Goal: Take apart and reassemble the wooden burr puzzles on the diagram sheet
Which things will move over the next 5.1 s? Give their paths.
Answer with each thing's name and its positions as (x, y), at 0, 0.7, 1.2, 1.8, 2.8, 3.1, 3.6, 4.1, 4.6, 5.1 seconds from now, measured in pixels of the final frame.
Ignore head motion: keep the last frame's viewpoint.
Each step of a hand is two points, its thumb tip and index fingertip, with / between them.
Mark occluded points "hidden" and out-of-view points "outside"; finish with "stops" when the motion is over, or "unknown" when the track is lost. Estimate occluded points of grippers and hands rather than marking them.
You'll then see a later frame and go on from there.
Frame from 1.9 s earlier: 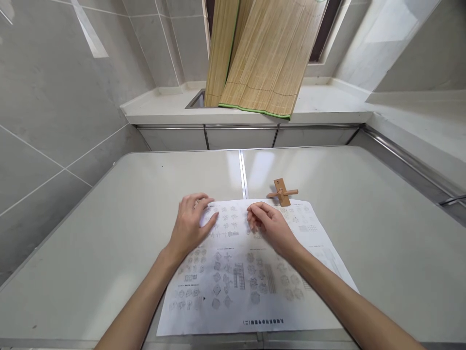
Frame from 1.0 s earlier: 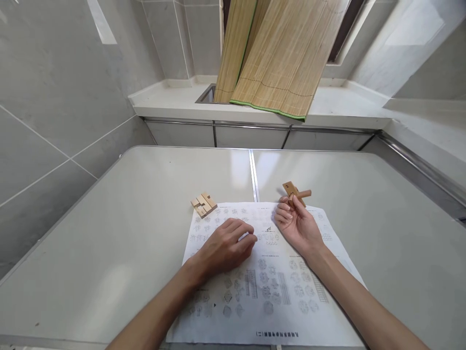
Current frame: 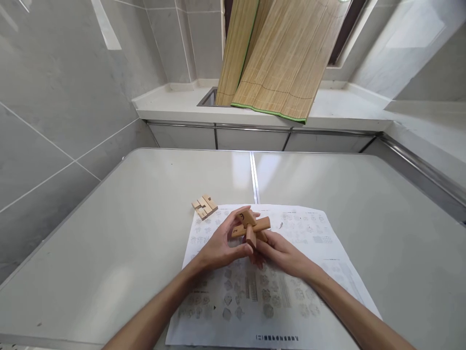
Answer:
reddish-brown flat notched puzzle piece: (250, 236) (245, 231) stops
left hand: (257, 250)/(253, 207) (251, 238)/(253, 214) stops
right hand: (252, 237)/(253, 256) (252, 238)/(261, 256) (251, 240)/(261, 254) (251, 241)/(261, 254) (252, 239)/(263, 251) (252, 240)/(262, 252) (253, 238)/(263, 252) (253, 238)/(264, 251) (252, 239)/(261, 253) (252, 237)/(259, 253)

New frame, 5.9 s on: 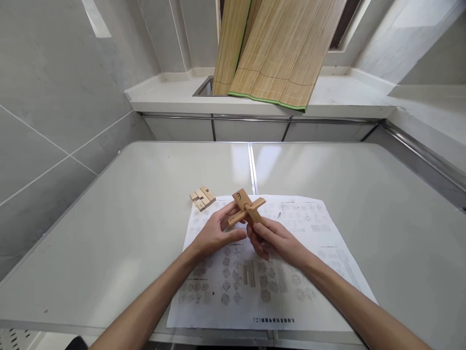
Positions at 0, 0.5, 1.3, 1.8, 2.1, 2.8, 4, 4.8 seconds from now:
reddish-brown flat notched puzzle piece: (249, 207) (253, 205) (251, 203) (250, 206) (242, 218) (242, 229) (247, 232) (250, 232)
brown flat notched puzzle piece with logo: (247, 206) (249, 206) (248, 209) (251, 208) (247, 213) (244, 217) (247, 218) (243, 222)
brown flat puzzle piece with closed slot: (246, 211) (247, 209) (247, 209) (250, 208) (250, 212) (251, 222) (250, 228) (247, 233)
left hand: (249, 234)/(251, 201) (243, 218)/(245, 218) (242, 217)/(240, 227) (244, 218)/(246, 220) (241, 221)/(247, 197) (249, 227)/(257, 210) (254, 246)/(257, 211) (258, 256)/(259, 216)
right hand: (252, 224)/(251, 240) (255, 219)/(254, 237) (256, 218)/(270, 239) (253, 222)/(266, 245) (249, 229)/(264, 246) (247, 236)/(256, 250) (246, 238)/(241, 249) (244, 245)/(243, 261)

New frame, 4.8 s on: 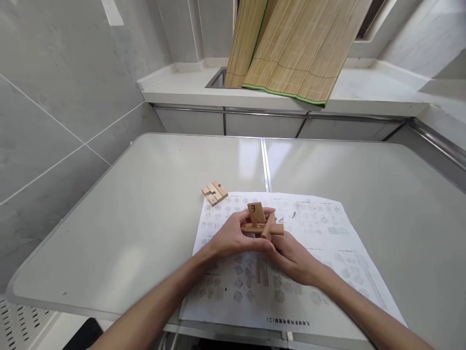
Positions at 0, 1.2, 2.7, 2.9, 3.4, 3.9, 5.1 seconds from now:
reddish-brown flat notched puzzle piece: (268, 227) (251, 197) (209, 207) (211, 207) (217, 217) stops
brown flat notched puzzle piece with logo: (257, 217) (249, 233) (257, 224) (258, 224) (260, 226) (257, 225) (256, 239)
brown flat puzzle piece with closed slot: (261, 228) (253, 237) (258, 226) (258, 226) (263, 228) (261, 230) (265, 238)
left hand: (276, 253)/(275, 212) (233, 204)/(246, 181) (220, 213)/(201, 189) (221, 211)/(202, 188) (256, 237)/(250, 253) (256, 247)/(267, 239) (246, 243)/(258, 227)
right hand: (260, 241)/(256, 257) (254, 251)/(252, 258) (257, 242)/(275, 255) (257, 242)/(276, 255) (258, 248)/(279, 264) (259, 245)/(270, 259) (275, 235)/(253, 227)

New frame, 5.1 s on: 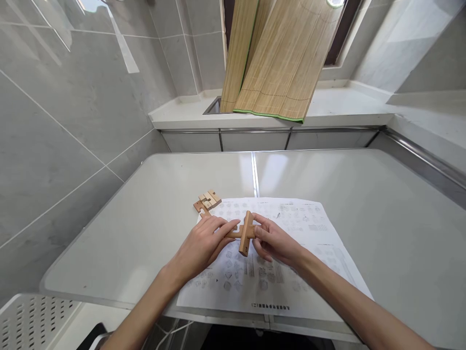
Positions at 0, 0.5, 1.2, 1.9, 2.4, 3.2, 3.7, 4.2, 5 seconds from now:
brown flat notched puzzle piece with logo: (237, 232) (237, 234) (225, 231) (198, 235) (196, 225) stops
brown flat puzzle piece with closed slot: (246, 233) (248, 236) (255, 232) (252, 235) (251, 236) (244, 255) (195, 239) (189, 236) (191, 234)
left hand: (232, 238)/(241, 224) (232, 240)/(241, 226) (219, 240)/(223, 228) (193, 241)/(196, 232) (186, 225)/(197, 222) (238, 235)/(230, 255) (189, 227)/(177, 249) (185, 226)/(174, 249) (186, 221)/(172, 241)
right hand: (251, 228)/(239, 226) (254, 227)/(240, 225) (254, 219)/(245, 221) (248, 223)/(242, 229) (247, 225)/(242, 230) (236, 249)/(242, 253) (235, 243)/(235, 242) stops

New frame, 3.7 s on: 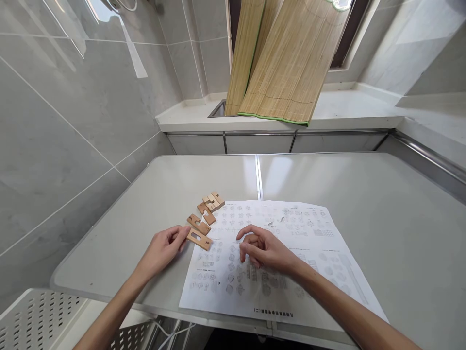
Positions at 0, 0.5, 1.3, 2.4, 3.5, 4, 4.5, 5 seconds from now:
brown flat puzzle piece with closed slot: (199, 239) (193, 235) (195, 233) (195, 228) (198, 226) (196, 224) (194, 221) (192, 219)
left hand: (193, 227)/(181, 248) (189, 226)/(178, 248) (190, 221)/(176, 240) (210, 232)/(195, 205) (214, 224)/(201, 204) (215, 219)/(202, 200) (224, 204)/(220, 194) (225, 201)/(222, 192)

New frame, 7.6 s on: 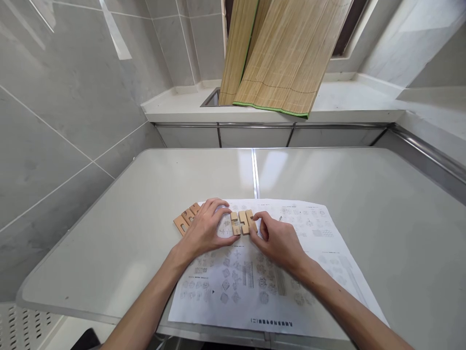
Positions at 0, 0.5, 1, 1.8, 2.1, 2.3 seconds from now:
pale notched wooden bar: (235, 224) (235, 225) (234, 220) (237, 239) (245, 222) (243, 224)
pale notched wooden bar with logo: (251, 222) (250, 223) (252, 213) (243, 220) (257, 209) (255, 212)
left hand: (237, 236)/(234, 216) (239, 239)/(235, 216) (237, 231)/(233, 209) (247, 236)/(244, 212) (233, 209)/(238, 213) (231, 207)/(243, 238)
right hand: (254, 228)/(254, 224) (250, 234)/(253, 228) (253, 226)/(254, 214) (244, 241)/(236, 234) (249, 226)/(244, 218) (253, 225)/(244, 218)

